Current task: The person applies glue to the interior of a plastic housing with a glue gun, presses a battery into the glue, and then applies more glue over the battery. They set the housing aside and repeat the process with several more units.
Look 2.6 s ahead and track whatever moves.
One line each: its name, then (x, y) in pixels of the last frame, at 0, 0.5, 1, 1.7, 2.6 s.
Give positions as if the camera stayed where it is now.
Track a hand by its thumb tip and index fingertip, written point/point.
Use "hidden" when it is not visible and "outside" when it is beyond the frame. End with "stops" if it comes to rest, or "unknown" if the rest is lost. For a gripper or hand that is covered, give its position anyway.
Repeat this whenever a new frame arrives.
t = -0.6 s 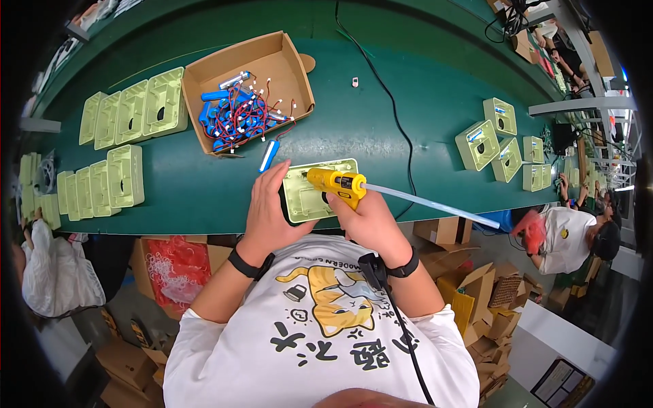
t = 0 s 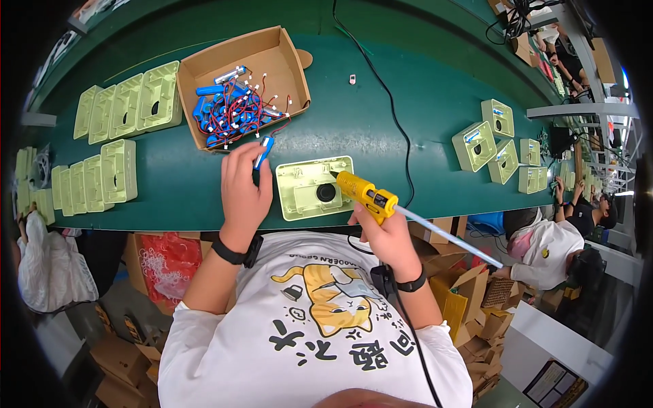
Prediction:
yellow hot glue gun: (365, 194) (352, 199) (358, 202) (364, 206) (353, 206)
blue battery with wire lead: (263, 153) (256, 170) (311, 171) (322, 173) (315, 172)
left hand: (266, 163)/(264, 150) (257, 175)/(258, 158) (310, 178)/(305, 166) (309, 186)/(310, 180) (300, 204)/(310, 178)
right hand: (356, 206)/(353, 205) (347, 214)/(353, 216) (351, 216)/(358, 219) (353, 217)/(358, 221) (345, 217)/(353, 221)

